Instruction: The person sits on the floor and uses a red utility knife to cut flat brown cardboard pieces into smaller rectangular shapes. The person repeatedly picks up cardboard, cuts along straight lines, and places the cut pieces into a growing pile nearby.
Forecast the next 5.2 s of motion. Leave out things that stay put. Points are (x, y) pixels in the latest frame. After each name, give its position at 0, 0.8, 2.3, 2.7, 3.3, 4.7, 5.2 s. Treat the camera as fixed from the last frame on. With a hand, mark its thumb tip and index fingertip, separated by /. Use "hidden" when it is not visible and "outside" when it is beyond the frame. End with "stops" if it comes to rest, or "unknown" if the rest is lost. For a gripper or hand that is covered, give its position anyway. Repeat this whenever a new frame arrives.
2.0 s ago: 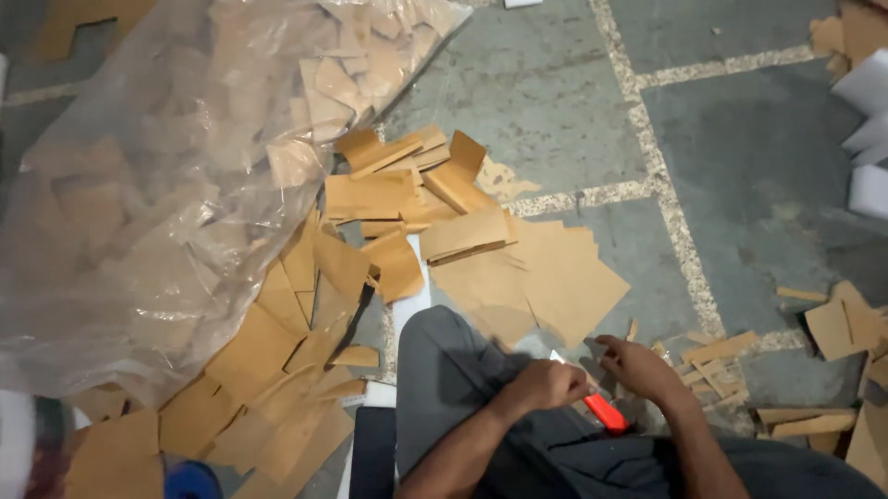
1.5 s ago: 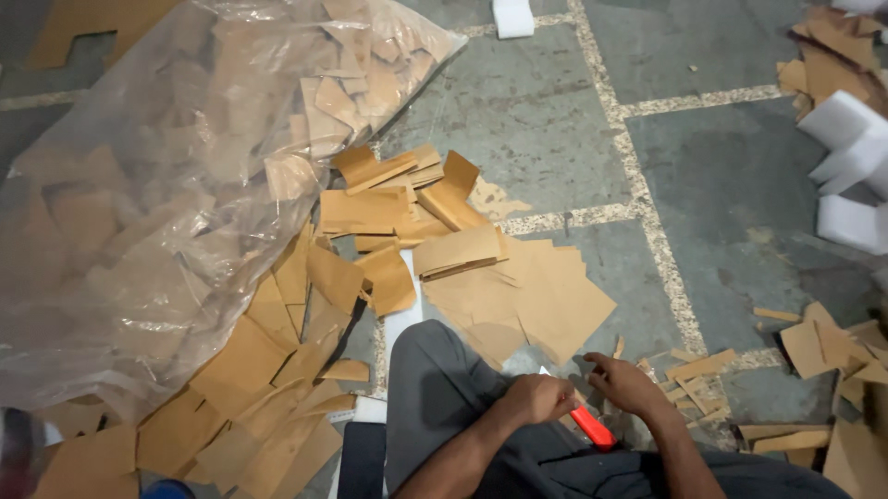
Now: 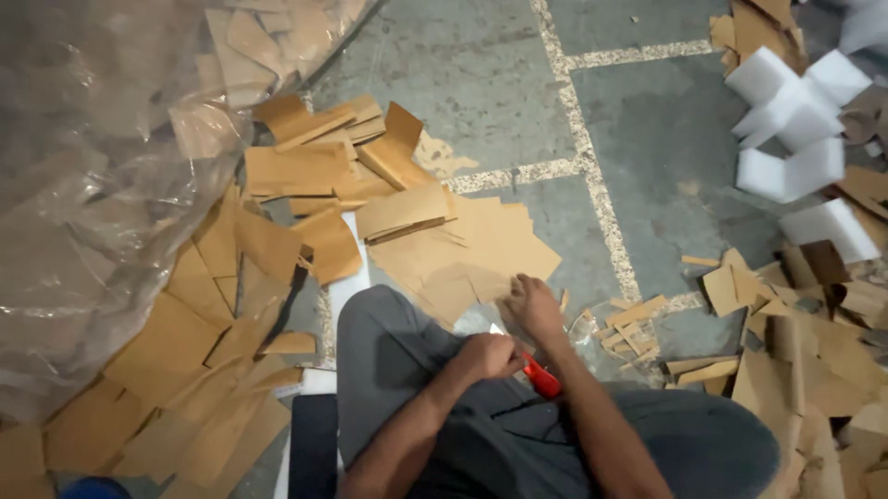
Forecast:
L-shaped brown cardboard piece: (505, 266) (550, 273) (530, 291) (512, 298) (493, 286) (513, 301) (516, 301)
left hand: (522, 363)/(515, 359) (493, 292)/(474, 268) (474, 297)/(494, 303) (495, 308)/(496, 293) (454, 289)/(492, 282) (495, 316)/(498, 308) (501, 309)/(503, 312)
right hand: (505, 300)/(519, 274) (610, 259)/(610, 255) (568, 290)/(568, 280) (542, 304)/(536, 299) (512, 333)/(510, 296) (540, 300)/(531, 301) (536, 303)/(532, 308)

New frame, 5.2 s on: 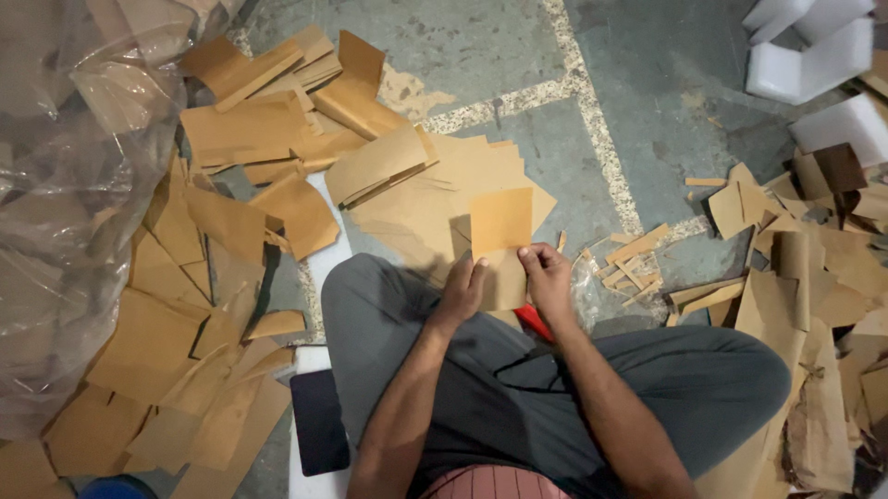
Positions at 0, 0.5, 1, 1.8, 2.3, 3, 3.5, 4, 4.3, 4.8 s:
L-shaped brown cardboard piece: (502, 249) (505, 251) (500, 246) (492, 239) (490, 240) (525, 255) (507, 270) (492, 269) stops
left hand: (485, 260)/(488, 262) (487, 262)/(487, 263) (483, 256)/(488, 254) (476, 252)/(481, 252) (476, 252)/(475, 258) (451, 258)/(488, 252) (486, 280)/(494, 263) (472, 256)/(495, 265) (453, 257)/(487, 249) (481, 261)/(494, 256)
right hand: (524, 250)/(520, 256) (524, 251)/(526, 271) (522, 256)/(523, 275) (515, 269)/(526, 290) (518, 277)/(517, 286) (536, 267)/(531, 260) (521, 279)/(520, 244) (495, 301)/(501, 249) (482, 309)/(488, 257) (480, 313)/(483, 261)

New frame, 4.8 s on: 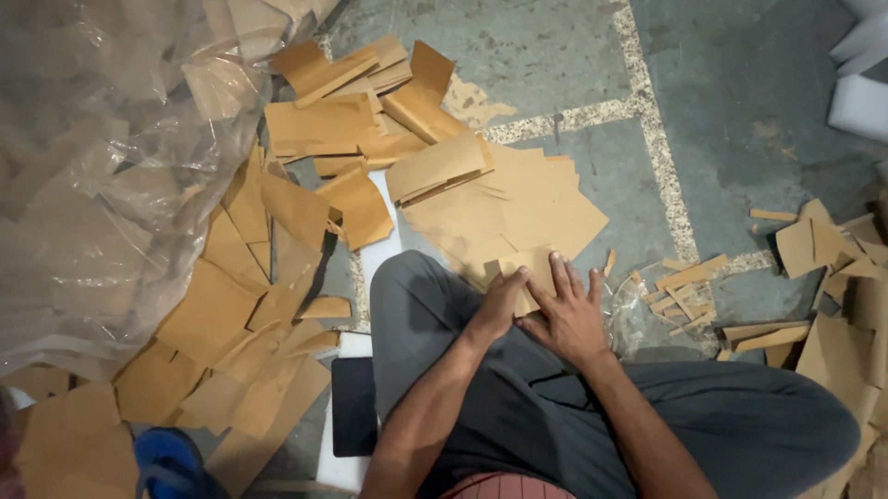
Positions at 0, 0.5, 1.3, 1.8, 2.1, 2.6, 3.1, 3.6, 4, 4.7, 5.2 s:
L-shaped brown cardboard piece: (527, 280) (557, 297) (555, 300) (552, 305) (549, 293) (549, 291) (546, 281) (541, 271) (562, 305) (596, 297) (577, 272)
left hand: (524, 273)/(536, 270) (543, 288)/(551, 284) (546, 293)/(546, 291) (537, 300)/(536, 297) (532, 292)/(530, 288) (537, 281)/(543, 280) (528, 271)/(529, 267) (528, 265)/(526, 258) (549, 290)/(551, 285) (530, 268)/(533, 285) (546, 272)/(550, 273)
right hand: (518, 324)/(527, 273) (593, 272)/(578, 274) (589, 272)/(584, 285) unknown

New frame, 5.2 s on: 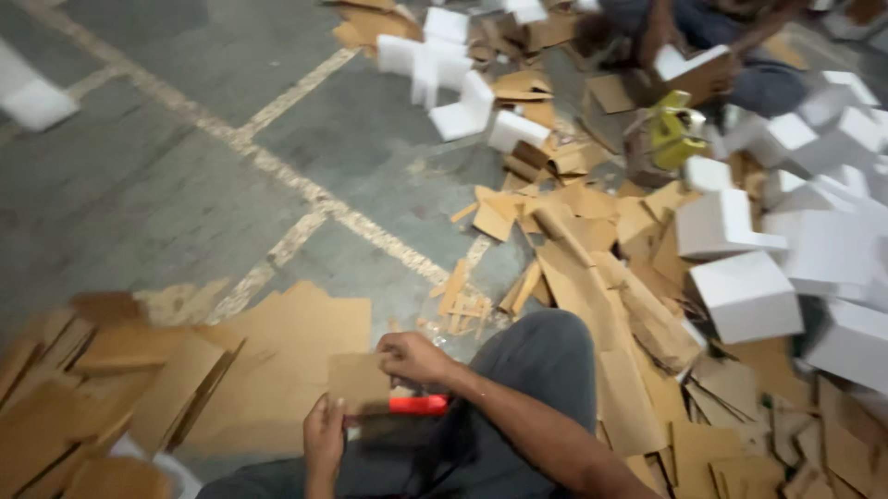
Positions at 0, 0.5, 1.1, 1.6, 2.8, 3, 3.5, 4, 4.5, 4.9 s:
L-shaped brown cardboard piece: (359, 383) (355, 400) (350, 392) (348, 387) (344, 383) (342, 385) (342, 375) (408, 247) hidden hidden
left hand: (341, 402)/(347, 397) (330, 417)/(333, 426) (320, 414)/(330, 421) (318, 408)/(331, 411) (333, 411)/(340, 421) (336, 413)/(340, 424) (343, 412)/(347, 429) (326, 416)/(339, 420) (333, 417)/(344, 421) (303, 433)/(299, 429)
right hand: (384, 366)/(380, 363) (387, 380)/(379, 374) (383, 378)/(378, 368) (379, 374)/(376, 372) (376, 371)/(374, 372) (377, 372)/(374, 374) (378, 372)/(372, 371) (450, 267)/(441, 261) (430, 288)/(424, 272) (365, 387)/(360, 371)

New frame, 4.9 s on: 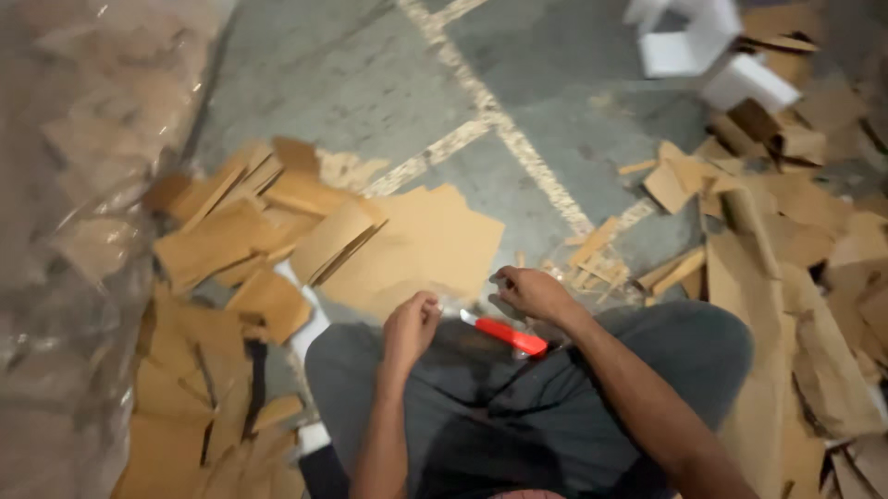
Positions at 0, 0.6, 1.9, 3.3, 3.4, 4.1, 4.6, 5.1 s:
L-shaped brown cardboard piece: (447, 259) (435, 256) (460, 267) (453, 285) (448, 284) (439, 288) stops
left hand: (435, 306)/(432, 301) (440, 309)/(433, 303) (456, 304)/(453, 276) (447, 320)/(450, 304) (446, 316)/(452, 304) (413, 304)/(455, 290) (445, 306)/(456, 295) (447, 306)/(457, 298)
right hand: (500, 293)/(499, 277) (441, 272)/(452, 243) (510, 269)/(502, 255) (499, 300)/(496, 290) (495, 313)/(486, 285) (464, 346)/(466, 289) (464, 352)/(465, 293) (459, 356)/(465, 294)

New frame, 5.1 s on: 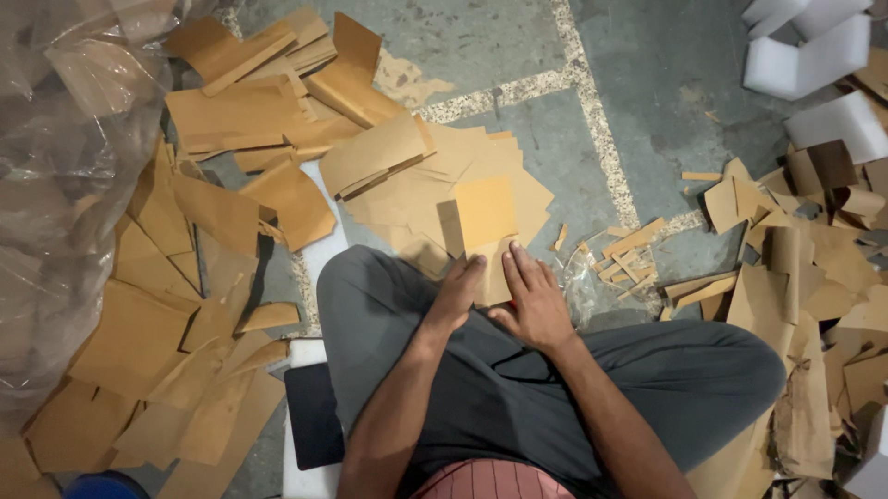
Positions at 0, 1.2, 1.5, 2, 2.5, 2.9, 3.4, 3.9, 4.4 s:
L-shaped brown cardboard piece: (490, 240) (529, 260) (530, 262) (516, 259) (506, 257) (501, 249) (497, 243) (486, 232) (517, 265)
left hand: (481, 258)/(491, 253) (514, 271)/(520, 274) (512, 274)/(513, 278) (499, 271)/(502, 272) (490, 268)/(486, 273) (485, 262)/(486, 263) (484, 255)/(486, 258) (474, 250)/(471, 258) (500, 272)/(503, 271)
right hand: (485, 312)/(509, 253) (552, 263)/(545, 272) (553, 263)/(550, 278) (542, 266)/(541, 281) (530, 266)/(529, 280) (523, 271)/(527, 286) (526, 281)/(526, 295) (523, 282)/(523, 297) (531, 274)/(524, 269)

